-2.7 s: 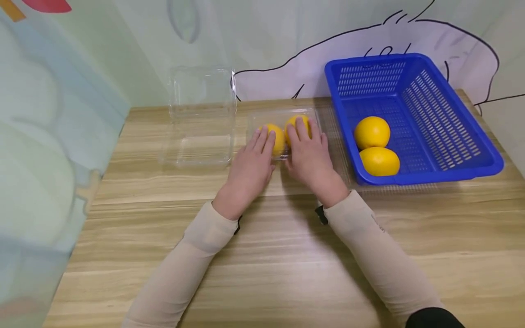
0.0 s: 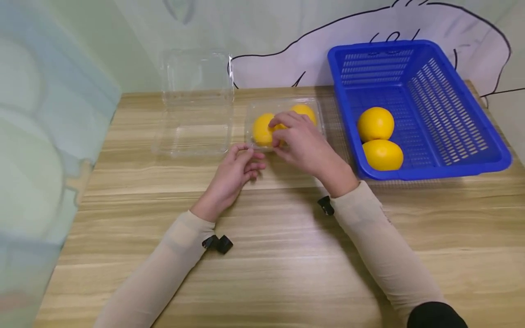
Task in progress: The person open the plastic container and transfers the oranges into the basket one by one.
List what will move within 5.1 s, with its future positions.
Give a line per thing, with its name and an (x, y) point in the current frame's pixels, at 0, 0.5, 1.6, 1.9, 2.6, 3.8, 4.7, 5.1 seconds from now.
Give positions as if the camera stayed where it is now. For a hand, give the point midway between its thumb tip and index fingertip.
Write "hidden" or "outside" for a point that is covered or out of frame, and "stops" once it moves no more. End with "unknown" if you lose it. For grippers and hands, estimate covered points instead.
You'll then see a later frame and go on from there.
left hand: (245, 150) (244, 149) (258, 167) (257, 157) (263, 141) (264, 143) (262, 138) (263, 138)
right hand: (265, 150) (264, 150) (264, 150) (264, 150) (268, 148) (303, 132) (310, 146) (311, 144)

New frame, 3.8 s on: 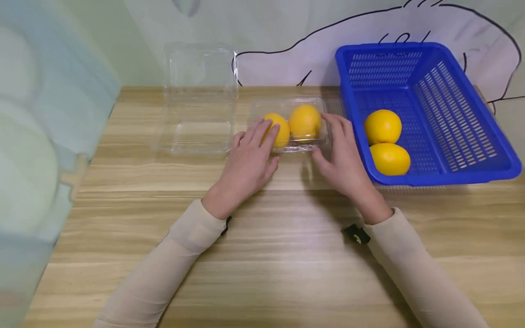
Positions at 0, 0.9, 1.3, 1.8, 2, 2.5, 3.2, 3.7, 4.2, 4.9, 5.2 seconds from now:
clear plastic clamshell container: (289, 125) (290, 123) (290, 124) (290, 124) (290, 124) (290, 121) (287, 108) stops
left hand: (268, 142) (266, 137) (267, 137) (268, 138) (268, 138) (267, 133) (257, 121) (260, 138) (264, 158) (258, 169) (259, 172)
right hand: (309, 133) (315, 147) (316, 145) (317, 146) (316, 146) (317, 145) (316, 146) (315, 146) (314, 145) (291, 134) (272, 129)

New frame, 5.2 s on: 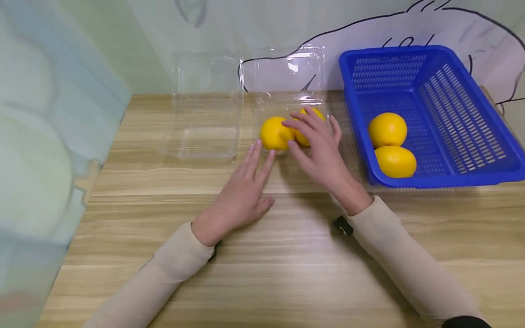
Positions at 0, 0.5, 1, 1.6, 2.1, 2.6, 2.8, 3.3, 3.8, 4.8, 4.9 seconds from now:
orange: (277, 133) (277, 133) (277, 133) (276, 132) (279, 125) (293, 118) (310, 117) (364, 112) (424, 124) (433, 158) (434, 159)
right hand: (277, 133) (263, 134) (259, 131) (260, 131) (260, 123) (274, 115) (289, 115) (344, 109) (405, 114) (416, 144) (416, 144)

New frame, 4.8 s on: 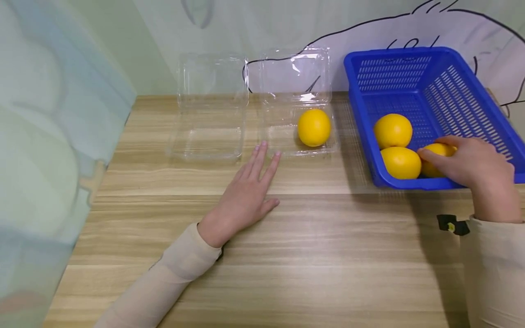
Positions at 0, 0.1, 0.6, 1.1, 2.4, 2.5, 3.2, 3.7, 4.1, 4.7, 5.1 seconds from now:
orange: (314, 128) (314, 128) (314, 128) (314, 128) (314, 128) (314, 128) (311, 129) (309, 130) (307, 120) (345, 99) (386, 93)
right hand: (421, 145) (421, 145) (421, 145) (420, 130) (293, 120) (292, 120) (288, 128) (286, 126) (286, 118) (323, 97) (365, 86)

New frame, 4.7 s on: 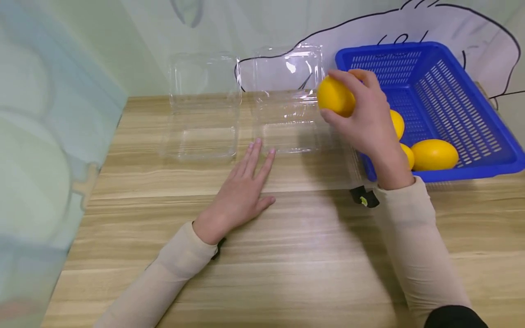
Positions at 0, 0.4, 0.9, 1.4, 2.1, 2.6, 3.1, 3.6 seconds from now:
orange: (337, 96) (378, 89) (415, 100) (429, 113) (422, 120) (412, 125) stops
right hand: (316, 94) (357, 82) (397, 91) (416, 100) (408, 107) (399, 114) (399, 115) unknown

